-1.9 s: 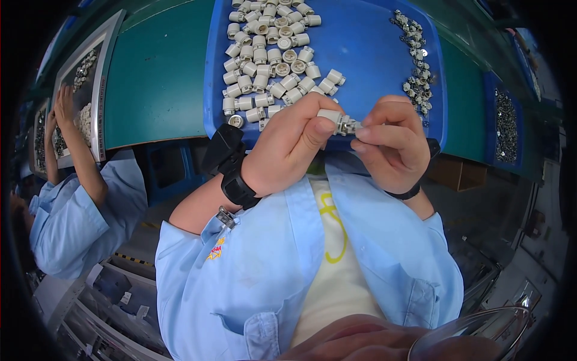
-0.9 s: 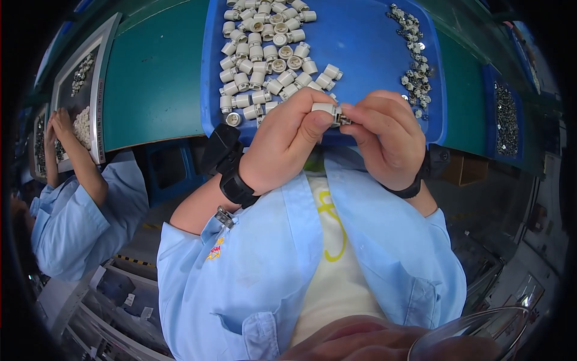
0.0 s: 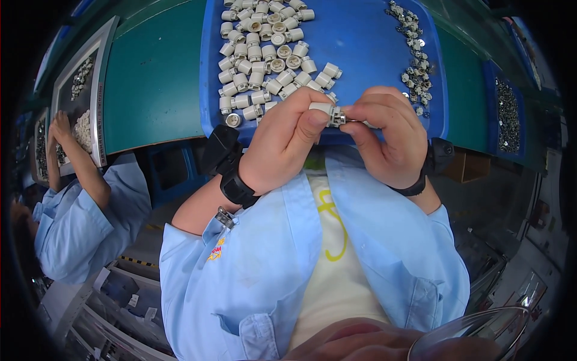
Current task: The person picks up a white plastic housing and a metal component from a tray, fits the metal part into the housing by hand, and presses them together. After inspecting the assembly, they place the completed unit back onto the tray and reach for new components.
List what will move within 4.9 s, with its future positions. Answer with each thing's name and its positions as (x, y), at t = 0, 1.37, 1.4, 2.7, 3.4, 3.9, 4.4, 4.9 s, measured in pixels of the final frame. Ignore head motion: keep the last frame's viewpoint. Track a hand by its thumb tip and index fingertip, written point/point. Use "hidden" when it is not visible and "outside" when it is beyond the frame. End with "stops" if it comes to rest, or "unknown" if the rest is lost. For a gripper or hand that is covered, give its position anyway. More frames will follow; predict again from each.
white plastic housing: (321, 113) (317, 108) (317, 108) (319, 114) (327, 132) (323, 137) (315, 111) outside
metal contact component: (339, 117) (333, 111) (333, 111) (334, 118) (341, 139) (337, 141) (331, 120) hidden
left hand: (328, 113)/(329, 110) (317, 101)/(326, 112) (318, 103)/(326, 112) (330, 118)/(321, 113) (338, 141)/(329, 126) (337, 148)/(324, 130) (324, 111)/(322, 110) (279, 72)/(277, 52)
right hand: (346, 123)/(352, 112) (344, 120)/(344, 104) (344, 120)/(343, 105) (341, 128)/(344, 117) (347, 149)/(346, 129) (343, 149)/(339, 127) (326, 127)/(331, 96) outside

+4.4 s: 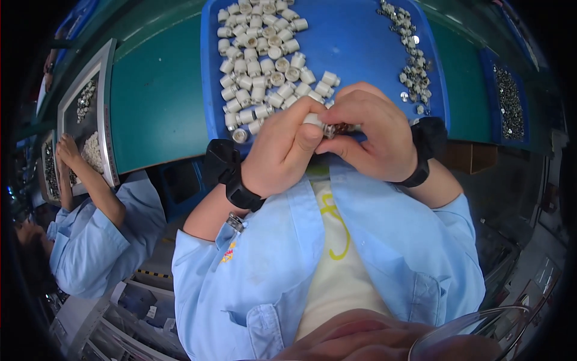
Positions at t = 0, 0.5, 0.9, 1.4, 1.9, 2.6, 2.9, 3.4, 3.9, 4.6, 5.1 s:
white plastic housing: (315, 123) outside outside hidden hidden hidden hidden hidden hidden hidden hidden
white plastic housing: (331, 79) (331, 79) (331, 79) (327, 81) (321, 88) (309, 102) (338, 114) hidden hidden (311, 115) (312, 118)
metal contact component: hidden hidden hidden hidden hidden (413, 54) (380, 81) (351, 101) (343, 109) (335, 103) (331, 106)
left hand: (322, 122)/(322, 120) (277, 85)/(274, 66) (279, 93)/(278, 71) (280, 87)/(276, 73) (336, 112)/(328, 83) (308, 99)/(315, 88) (328, 103)/(338, 94) (343, 109)/(353, 104) (336, 113)/(346, 103) (331, 117)/(323, 97) (326, 119)/(325, 102)
right hand: (326, 137)/(328, 107) outside outside (335, 90)/(326, 72) (336, 123)/(325, 99) (414, 59)/(410, 53) (390, 85)/(380, 66) (359, 111)/(348, 89) (348, 122)/(342, 98) (350, 115)/(346, 94) (350, 118)/(344, 102)

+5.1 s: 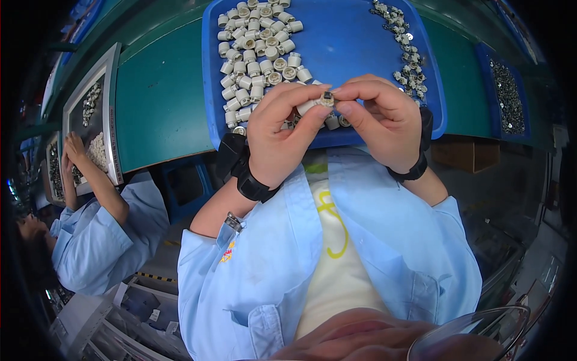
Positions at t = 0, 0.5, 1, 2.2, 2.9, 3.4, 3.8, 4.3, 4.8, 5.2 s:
metal contact component: (326, 98) (328, 98) (331, 103) (326, 96) (332, 100) (331, 107) (333, 99) (319, 111) (324, 111) (325, 111)
left hand: (323, 111)/(321, 94) (318, 106)/(319, 89) (327, 115)/(326, 96) (322, 108)/(321, 89) (318, 103)/(324, 97) (321, 109)/(326, 107) (284, 86)/(304, 93) (293, 80)/(313, 100) (304, 79)/(319, 100) (310, 82)/(320, 100)
right hand: (345, 109)/(338, 93) (336, 118)/(330, 93) (343, 110)/(335, 91) (340, 109)/(338, 98) (338, 112)/(328, 90) (338, 116)/(325, 96) (341, 111)/(332, 91) (336, 114)/(320, 100) (337, 115)/(326, 100) (337, 116)/(329, 102)

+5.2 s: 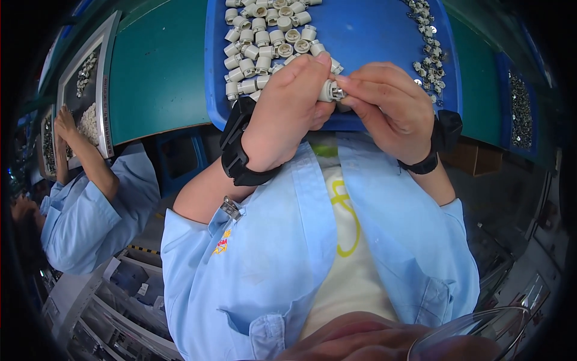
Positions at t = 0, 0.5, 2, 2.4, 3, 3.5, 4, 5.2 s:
white plastic housing: (325, 91) (328, 87) (325, 87) (322, 87) (326, 89) (326, 93) (333, 103) (337, 112)
metal contact component: (337, 91) (339, 89) (337, 90) (334, 90) (338, 93) (336, 96) (341, 108) (341, 115)
left hand: (324, 57)/(333, 79) (320, 62)/(328, 81) (314, 62)/(326, 75) (310, 61)/(323, 77) (318, 65)/(328, 80) (320, 71)/(323, 85) (329, 80)/(323, 91) (337, 98)/(327, 96)
right hand: (350, 99)/(344, 82) (354, 95)/(347, 80) (347, 104)/(348, 88) (342, 103)/(344, 84) (345, 106)/(351, 92) (344, 106)/(346, 91) (350, 114)/(349, 97) (342, 127)/(349, 106)

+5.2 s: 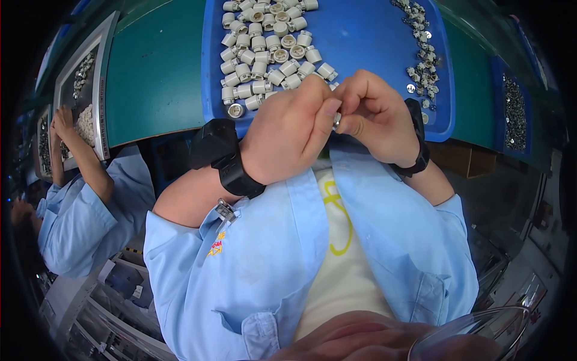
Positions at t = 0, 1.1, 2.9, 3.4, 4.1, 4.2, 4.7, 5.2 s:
white plastic housing: (334, 118) (316, 105) (320, 93) (324, 98) (339, 119) (340, 114) (325, 100) (316, 64)
metal contact component: (338, 121) (328, 103) (324, 94) (328, 102) (337, 122) (338, 116) (330, 103) (320, 55)
left hand: (335, 104)/(324, 102) (308, 85)/(314, 89) (307, 75)/(313, 87) (308, 75)/(315, 87) (333, 107)/(324, 103) (333, 102)/(324, 100) (312, 78)/(317, 88) (286, 33)/(299, 36)
right hand: (339, 134)/(347, 112) (329, 109)/(340, 105) (332, 104)/(331, 94) (331, 112)/(339, 104) (336, 134)/(345, 107) (340, 129)/(344, 100) (341, 118)/(335, 90) (311, 60)/(306, 25)

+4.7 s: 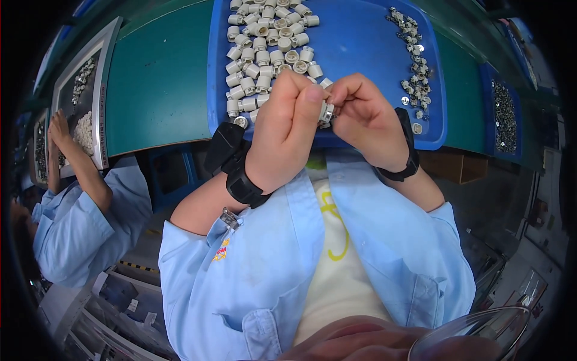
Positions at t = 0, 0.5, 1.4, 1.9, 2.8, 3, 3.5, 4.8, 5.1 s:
white plastic housing: (323, 112) (314, 78) outside hidden hidden hidden hidden hidden hidden
metal contact component: (331, 114) (321, 69) hidden hidden hidden hidden hidden hidden hidden
metal contact component: hidden hidden hidden (394, 19) (373, 79) (357, 71) (374, 84) (387, 79) (378, 91)
white plastic housing: hidden hidden hidden hidden hidden hidden hidden (330, 68) (344, 100)
left hand: (314, 90)/(317, 100) (291, 48)/(301, 51) (284, 63)/(285, 47) (277, 53)/(278, 46) (343, 79)/(345, 74) (337, 81)/(338, 76) (309, 42)/(310, 33) (326, 59)/(335, 58) (344, 91)/(351, 89)
right hand: (341, 127)/(334, 102) (313, 73)/(310, 41) outside (393, 23)/(392, 14) (370, 65)/(355, 42) (363, 74)/(353, 50) (375, 75)/(367, 64) (400, 80)/(382, 71) (381, 94)/(375, 84)

